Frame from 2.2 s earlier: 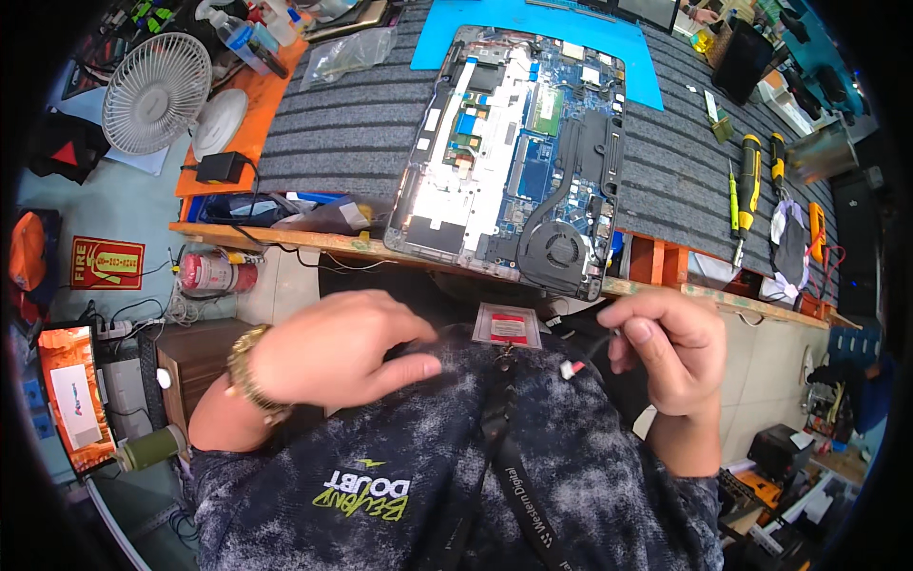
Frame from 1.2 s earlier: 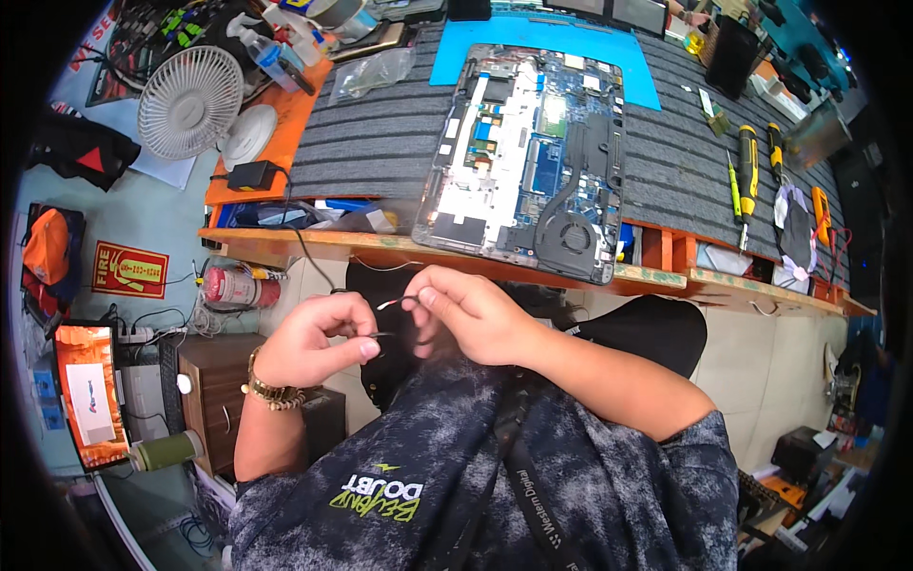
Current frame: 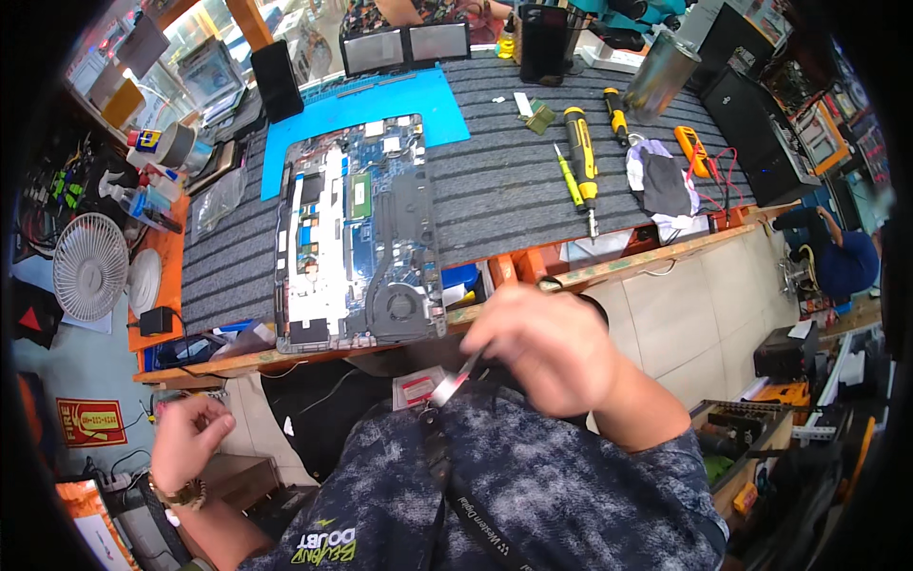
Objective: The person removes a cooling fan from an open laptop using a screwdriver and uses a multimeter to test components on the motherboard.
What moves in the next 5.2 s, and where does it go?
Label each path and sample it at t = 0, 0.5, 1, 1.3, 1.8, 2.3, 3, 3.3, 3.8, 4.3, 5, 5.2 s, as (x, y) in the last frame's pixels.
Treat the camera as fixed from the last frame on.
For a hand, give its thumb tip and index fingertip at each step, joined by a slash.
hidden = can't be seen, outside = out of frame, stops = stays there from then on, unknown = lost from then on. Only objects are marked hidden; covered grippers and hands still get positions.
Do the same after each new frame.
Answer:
short DC jack cable with white connector: (459, 374) (503, 295) (530, 242) (522, 244) (553, 221) (550, 234) (526, 230) (504, 208) stops
black charger cable with barrel plug: hidden (537, 276) (486, 246) (487, 246) (514, 266) (510, 252) (496, 250) (484, 224) (480, 230) stops
yellow digital multimeter: (692, 150) (692, 150) (692, 150) (692, 150) (692, 150) (692, 150) (692, 150) (692, 150) (692, 150) (692, 150) (684, 122) (603, 139)
red multimeter probe: (726, 200) (726, 200) (726, 200) (726, 200) (726, 200) (726, 200) (726, 200) (726, 200) (726, 200) (719, 173) (708, 159) (637, 179)
left hand: (227, 422)/(225, 421) (530, 296)/(538, 313) (467, 253)/(471, 266) (471, 256)/(458, 268) (503, 285)/(490, 305) (498, 267)/(496, 291) (498, 259)/(475, 279) (486, 232)/(461, 249) (487, 242)/(451, 244) (466, 230)/(433, 225) (553, 176)/(537, 177) (609, 143)/(601, 142)
right hand: (493, 337)/(470, 338) (417, 470)/(400, 448) (547, 248)/(527, 257) (537, 251)/(516, 255) (554, 219)/(539, 221) (529, 233)/(519, 215) (502, 229)/(482, 219) (581, 225)/(586, 190) (704, 218)/(708, 207) (713, 170)/(720, 171) (671, 153)/(696, 125) (609, 179)/(634, 129)

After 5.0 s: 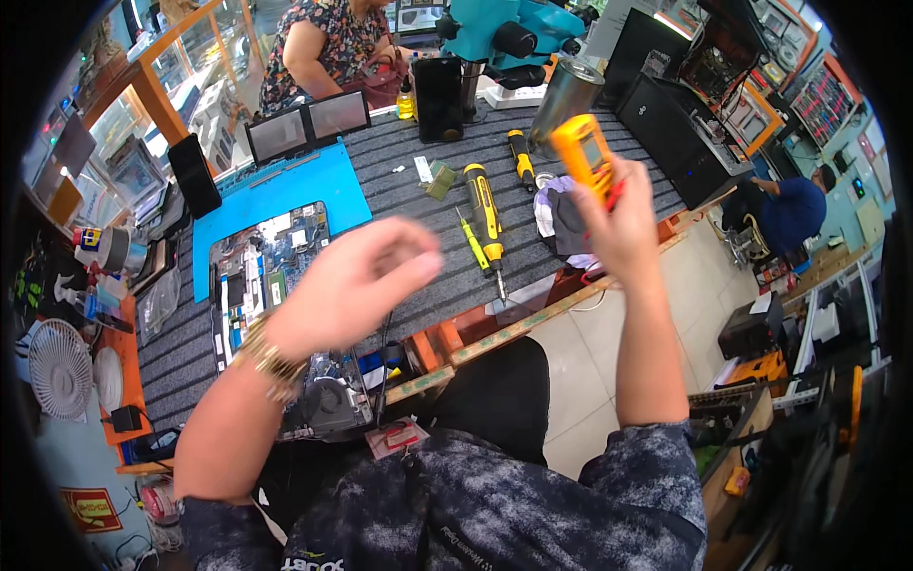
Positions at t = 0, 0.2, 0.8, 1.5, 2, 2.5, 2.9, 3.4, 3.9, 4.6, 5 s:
yellow digital multimeter: (586, 157) (497, 199) (425, 186) (403, 214) (408, 229) (397, 235) stops
red multimeter probe: (616, 191) (534, 239) (559, 273) (603, 238) (591, 297) (507, 263) (569, 236) (567, 236) (464, 267) (452, 269) (449, 267)
black multimeter probe: hidden hidden (514, 250) (581, 233) (561, 290) (471, 287) (382, 234) (348, 262) (381, 264) (388, 267) (389, 270)
left hand: (438, 263)/(429, 259) (500, 206)/(498, 202) (411, 179)/(419, 178) (387, 205)/(384, 206) (380, 210)/(366, 189) (455, 309)/(442, 299) (373, 263)/(368, 251) (371, 259)/(380, 247) (407, 276)/(407, 269) (408, 280)/(406, 274) (409, 281)/(405, 276)
right hand: (576, 193)/(601, 157) (510, 239)/(529, 183) (524, 276)/(523, 259) (567, 227)/(583, 247) (551, 288)/(563, 300) (470, 253)/(462, 276) (582, 253)/(575, 207) (598, 246)/(573, 227) (464, 272)/(460, 273) (448, 278)/(449, 277) (446, 277)/(446, 278)

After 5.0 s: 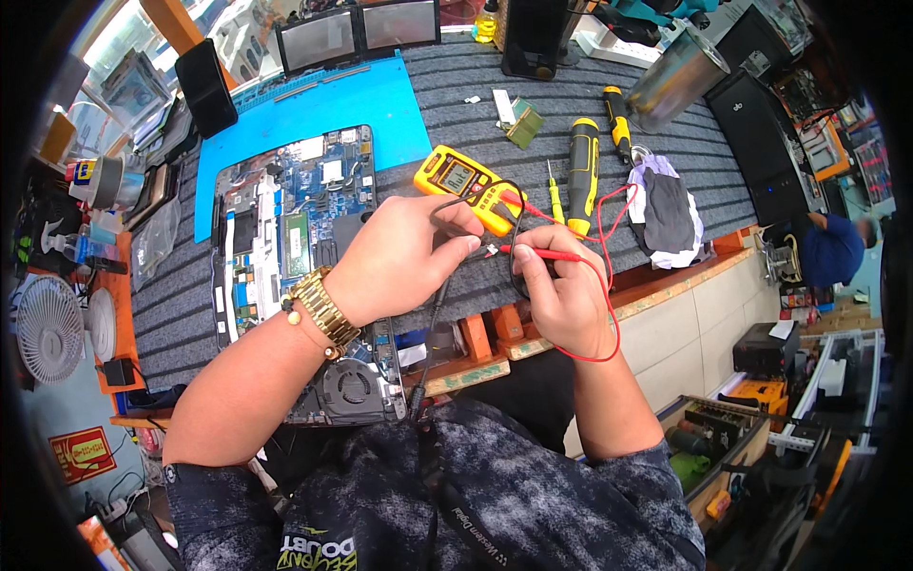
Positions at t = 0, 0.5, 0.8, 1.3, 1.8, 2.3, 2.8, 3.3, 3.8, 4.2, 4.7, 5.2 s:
black charger cable with barrel plug: (441, 294) (440, 297) (439, 304) (434, 318) (422, 377) (423, 377) (423, 377) (428, 354) stops
black multimeter probe: (448, 227) (449, 230) (453, 232) (456, 237) (472, 254) (478, 252) (480, 253) (472, 246) stops
left hand: (473, 246)/(467, 238) (474, 245)/(468, 237) (475, 248)/(472, 239) (476, 249)/(473, 238) (479, 263)/(477, 246) stops

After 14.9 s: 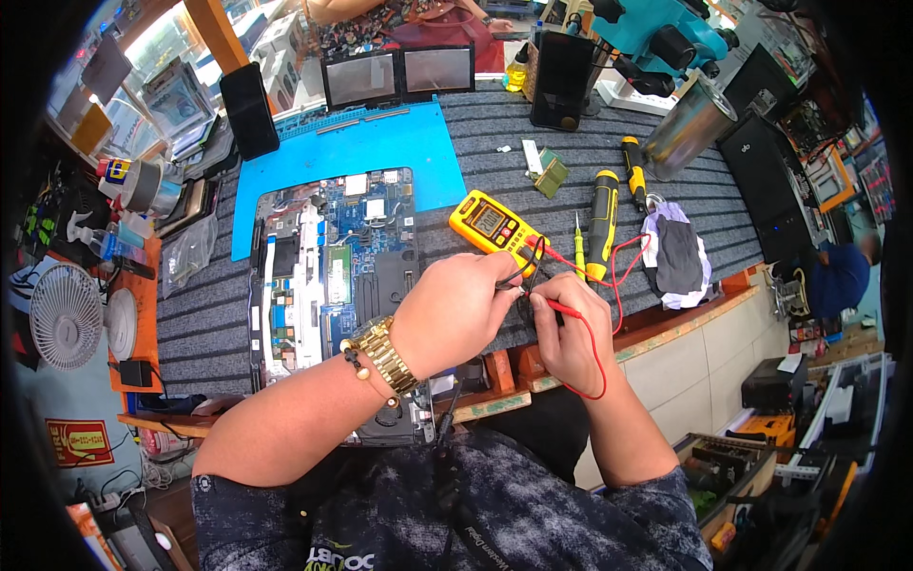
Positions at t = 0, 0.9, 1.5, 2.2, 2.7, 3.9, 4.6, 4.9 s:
black charger cable with barrel plug: (456, 388) (454, 404) (478, 380) (476, 386) (476, 380) (479, 370) (479, 373) (483, 366)
red multimeter probe: (559, 307) (559, 305) (559, 305) (560, 305) hidden (566, 295) (562, 276) (562, 271)
black multimeter probe: (506, 285) (519, 289) (500, 274) (505, 280) (503, 277) (508, 268) (527, 268) (527, 264)

